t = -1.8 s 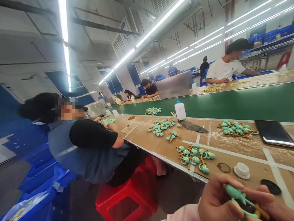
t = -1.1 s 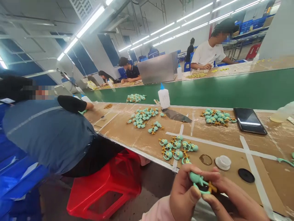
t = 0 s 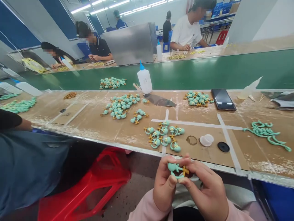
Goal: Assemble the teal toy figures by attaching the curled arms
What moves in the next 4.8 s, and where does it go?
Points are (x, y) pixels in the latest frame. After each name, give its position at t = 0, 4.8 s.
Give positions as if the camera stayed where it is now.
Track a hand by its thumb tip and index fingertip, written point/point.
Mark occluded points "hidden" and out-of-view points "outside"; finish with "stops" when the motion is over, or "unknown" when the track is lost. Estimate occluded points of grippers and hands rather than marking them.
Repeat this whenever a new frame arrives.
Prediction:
left hand: (172, 178)/(175, 164) (158, 145)/(156, 134)
right hand: (182, 175)/(184, 172) (283, 137)/(277, 135)

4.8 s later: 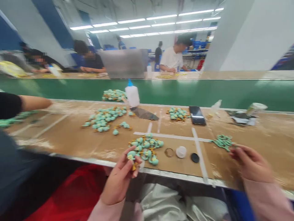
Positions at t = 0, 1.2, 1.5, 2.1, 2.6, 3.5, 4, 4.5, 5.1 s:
teal toy figure with orange legs: (132, 158) (165, 177) (175, 182) (170, 183) (166, 179) (166, 177) (166, 176) (165, 175) (169, 172)
teal curled arm piece: hidden (185, 177) (183, 177) (189, 142) (184, 141) (185, 143) (186, 147) (188, 145) (179, 170)
right hand: (231, 149)/(230, 147) (182, 188)/(181, 180) (183, 183)/(186, 189) (186, 143)/(190, 147) (182, 143)/(186, 147) (185, 142)/(188, 148) (185, 146)/(191, 153) (188, 144)/(189, 150) (181, 166)/(176, 171)

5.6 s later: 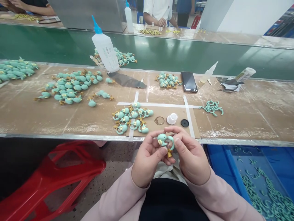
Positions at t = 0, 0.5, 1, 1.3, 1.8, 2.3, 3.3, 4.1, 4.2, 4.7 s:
teal toy figure with orange legs: (163, 142) (164, 145) (161, 149) (161, 148) (167, 168) (167, 172) (166, 166) (176, 166) (176, 163) (181, 159)
teal curled arm piece: (172, 142) (171, 145) (168, 149) (165, 152) (167, 189) (166, 192) (167, 182) (177, 182) (178, 180) (183, 173)
left hand: (168, 147)/(165, 134) (168, 151)/(166, 133) (164, 155)/(168, 142) (161, 154)/(166, 140) (155, 196)/(162, 160) (156, 200)/(162, 167) (155, 191)/(162, 162) (169, 191)/(174, 164) (169, 188)/(173, 160) (176, 183)/(179, 156)
right hand: (176, 140)/(172, 150) (174, 144)/(172, 155) (170, 157)/(164, 160) (172, 157)/(170, 159) (166, 192)/(176, 169) (169, 186)/(179, 174) (170, 174)/(176, 171) (179, 176)/(184, 170) (180, 174)/(184, 167) (184, 167)/(187, 162)

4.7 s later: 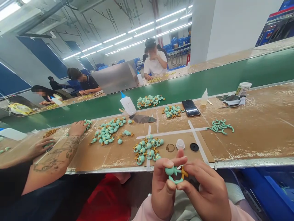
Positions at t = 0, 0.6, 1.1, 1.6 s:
teal toy figure with orange legs: (174, 171) (172, 167) (162, 168) (159, 168)
teal curled arm piece: (176, 182) (174, 177) (164, 177) (160, 177)
left hand: (169, 185)/(171, 169) (167, 181)/(169, 165) (156, 180)/(159, 166) (152, 180)/(155, 166)
right hand: (179, 179)/(182, 176) (176, 176)/(180, 173) (166, 177)/(170, 171) (164, 176)/(166, 171)

